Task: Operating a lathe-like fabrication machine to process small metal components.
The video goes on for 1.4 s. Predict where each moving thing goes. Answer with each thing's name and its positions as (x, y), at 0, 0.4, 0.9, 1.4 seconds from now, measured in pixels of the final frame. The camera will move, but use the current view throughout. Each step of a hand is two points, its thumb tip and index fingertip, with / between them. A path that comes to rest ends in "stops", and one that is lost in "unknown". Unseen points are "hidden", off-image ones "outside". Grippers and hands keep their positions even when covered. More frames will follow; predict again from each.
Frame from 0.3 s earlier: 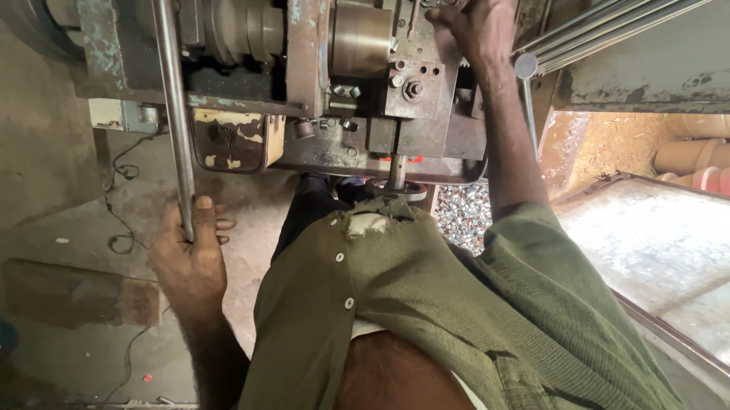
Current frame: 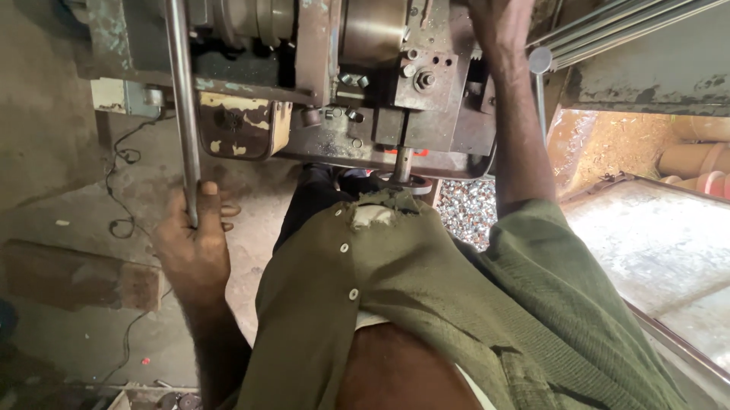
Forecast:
long steel lever handle: (185, 105) (184, 110) (180, 119) (163, 128)
left hand: (210, 184)/(216, 193) (209, 184)/(214, 186) (204, 193)/(206, 191) (185, 203)/(183, 194)
right hand: outside (456, 7)/(452, 5) (386, 164)/(389, 165) (330, 142)/(323, 109)

